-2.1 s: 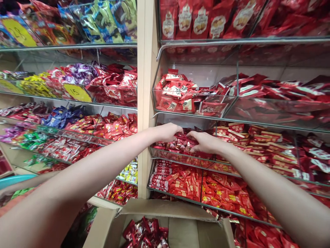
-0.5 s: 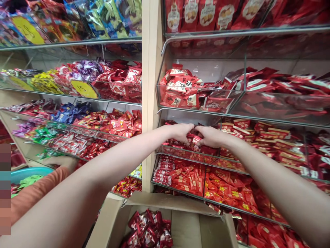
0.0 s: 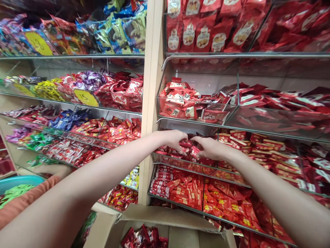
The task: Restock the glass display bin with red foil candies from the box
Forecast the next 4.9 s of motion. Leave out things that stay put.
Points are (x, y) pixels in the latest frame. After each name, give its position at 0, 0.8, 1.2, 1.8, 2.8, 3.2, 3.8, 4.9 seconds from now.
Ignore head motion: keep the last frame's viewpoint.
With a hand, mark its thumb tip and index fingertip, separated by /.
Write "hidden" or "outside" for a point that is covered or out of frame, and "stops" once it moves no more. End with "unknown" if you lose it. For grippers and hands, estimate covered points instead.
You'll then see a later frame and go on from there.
bunch of red foil candies: (189, 147) (191, 147) (192, 147) (190, 147) (194, 143) (194, 143) (202, 148) (194, 144)
left hand: (183, 154)/(187, 143) (184, 148)/(183, 146) (185, 145)/(182, 144) (188, 146)/(186, 146) (188, 149)/(189, 144) (189, 150)/(189, 148) (197, 158)/(197, 154) (184, 151)/(184, 148)
right hand: (197, 156)/(191, 141) (199, 148)/(194, 146) (203, 147)/(197, 146) (195, 145)/(193, 146) (205, 143)/(200, 144) (205, 147)/(201, 146) (207, 144)/(206, 144) (197, 137)/(197, 138)

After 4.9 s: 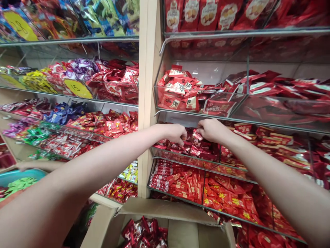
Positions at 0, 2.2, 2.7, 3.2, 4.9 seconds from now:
bunch of red foil candies: hidden hidden hidden (174, 230) (198, 210)
left hand: (183, 146)/(184, 143) (164, 158)/(175, 157) unknown
right hand: (198, 131)/(198, 132) (195, 155)/(194, 153) unknown

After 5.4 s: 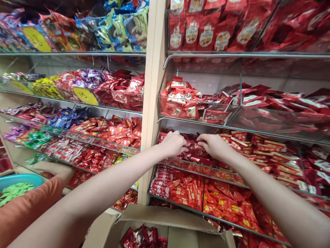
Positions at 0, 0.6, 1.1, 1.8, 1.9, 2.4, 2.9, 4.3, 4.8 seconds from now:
bunch of red foil candies: (192, 145) (192, 148) (192, 147) (195, 149) (195, 148) (196, 148) (193, 146) (196, 150) (196, 151)
left hand: (189, 151)/(185, 149) (188, 148)/(185, 148) (188, 150)/(185, 149) (196, 157)/(190, 151) (199, 158)/(191, 151) (195, 156)/(192, 152) (190, 147)/(188, 146) (197, 151)/(192, 150) outside
right hand: (199, 142)/(195, 142) (198, 149)/(197, 150) (198, 149)/(197, 151) (200, 151)/(199, 152) (199, 151)/(199, 152) (200, 150)/(200, 151) (197, 148)/(198, 150) (201, 150)/(199, 147) unknown

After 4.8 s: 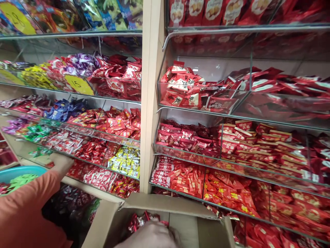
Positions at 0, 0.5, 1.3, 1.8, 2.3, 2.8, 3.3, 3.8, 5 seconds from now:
bunch of red foil candies: hidden outside (183, 220) (196, 224) (212, 134) (207, 134) (201, 134) (200, 132) (200, 131)
left hand: outside outside/(160, 232) (183, 223)/(180, 222) (197, 222)/(195, 223) (202, 145)/(202, 140) (197, 145)/(198, 141) (196, 144)/(199, 138) (195, 143)/(203, 138) (198, 138)/(195, 140)

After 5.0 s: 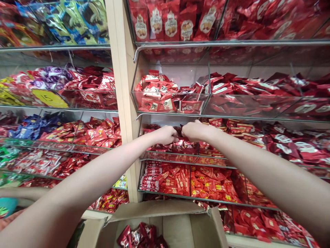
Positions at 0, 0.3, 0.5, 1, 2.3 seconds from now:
left hand: (178, 140)/(177, 142) (178, 141)/(175, 143) (179, 142)/(179, 143) (177, 141)/(174, 143) (170, 142)/(171, 139)
right hand: (191, 138)/(187, 141) (191, 139)/(186, 140) (191, 142)/(185, 140) (185, 138)/(183, 141) (183, 142)/(179, 141)

